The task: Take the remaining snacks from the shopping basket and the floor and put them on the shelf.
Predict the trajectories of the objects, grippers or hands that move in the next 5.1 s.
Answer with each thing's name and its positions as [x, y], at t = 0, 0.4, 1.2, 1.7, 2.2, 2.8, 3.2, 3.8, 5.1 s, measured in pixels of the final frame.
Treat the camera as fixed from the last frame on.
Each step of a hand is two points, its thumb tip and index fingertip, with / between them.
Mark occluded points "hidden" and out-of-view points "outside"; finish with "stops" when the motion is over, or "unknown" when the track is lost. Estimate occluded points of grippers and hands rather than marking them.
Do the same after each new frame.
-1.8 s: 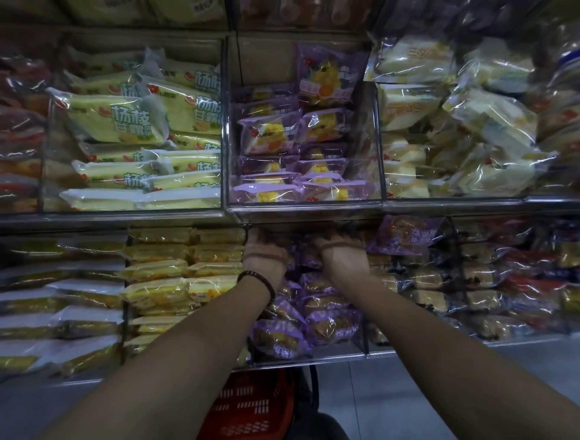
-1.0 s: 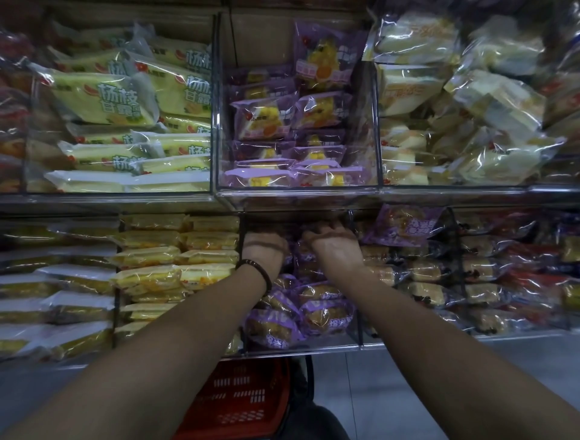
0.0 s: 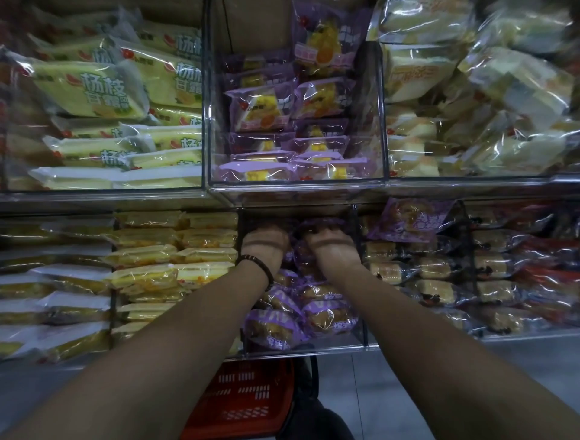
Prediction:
left hand: [277, 240]/[276, 239] [284, 272]/[280, 265] [271, 271]/[267, 264] [287, 276]/[279, 263] [283, 263]/[278, 255] [288, 321]/[288, 291] [274, 293]/[272, 283] [279, 284]/[273, 270] [267, 321]/[266, 298]
right hand: [319, 248]/[309, 239] [337, 277]/[327, 265] [329, 265]/[323, 255] [333, 264]/[321, 260] [318, 273]/[326, 243] [330, 305]/[324, 286] [332, 317]/[330, 293] [330, 300]/[324, 282] [336, 327]/[329, 292]

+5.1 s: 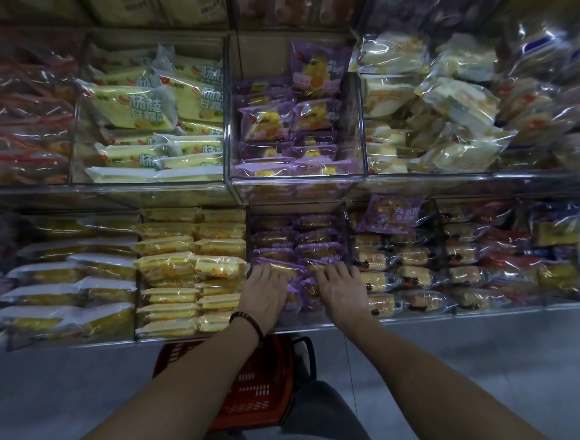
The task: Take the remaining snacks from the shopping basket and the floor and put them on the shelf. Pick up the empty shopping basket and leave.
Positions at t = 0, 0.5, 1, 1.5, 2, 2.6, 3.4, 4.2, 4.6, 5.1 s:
purple wrapped pastry pack: [391, 214] [391, 214] [391, 214] [391, 214] [390, 213] [384, 217] [298, 272] [279, 309] stops
left hand: [271, 300]/[270, 281] [286, 296]/[269, 280] [285, 286]/[267, 272] [292, 302]/[280, 273] [281, 293]/[291, 284] [293, 275]/[292, 275] [287, 289]/[290, 267] [257, 311]/[262, 303] [267, 317]/[267, 302] [234, 383]/[237, 375]
right hand: [330, 305]/[324, 276] [332, 302]/[326, 277] [342, 303]/[334, 286] [334, 303]/[324, 280] [392, 229]/[407, 218] [397, 224]/[404, 217] [308, 293]/[310, 269] [286, 315]/[282, 298] [285, 311]/[288, 302] [257, 383]/[261, 380]

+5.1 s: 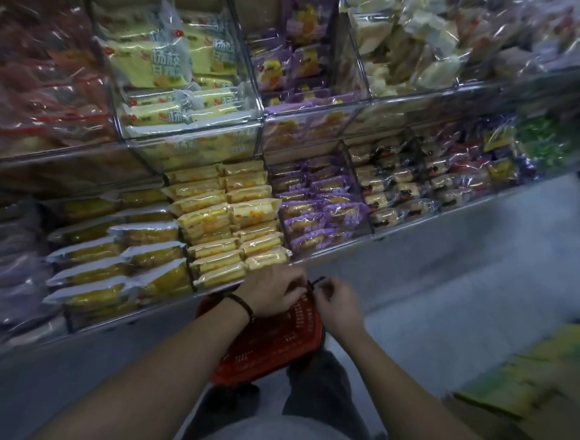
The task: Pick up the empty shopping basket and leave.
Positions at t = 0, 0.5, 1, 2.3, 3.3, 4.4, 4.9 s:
red shopping basket: [270, 336] [270, 336] [264, 322] [297, 333] [384, 332] hidden [529, 269]
left hand: [304, 289]/[303, 285] [252, 317]/[246, 319] [232, 322]/[231, 315] [262, 315]/[270, 293] unknown
right hand: [317, 291]/[317, 290] [303, 321]/[306, 324] [261, 359]/[256, 366] [293, 379]/[298, 383] [414, 369]/[436, 372] unknown

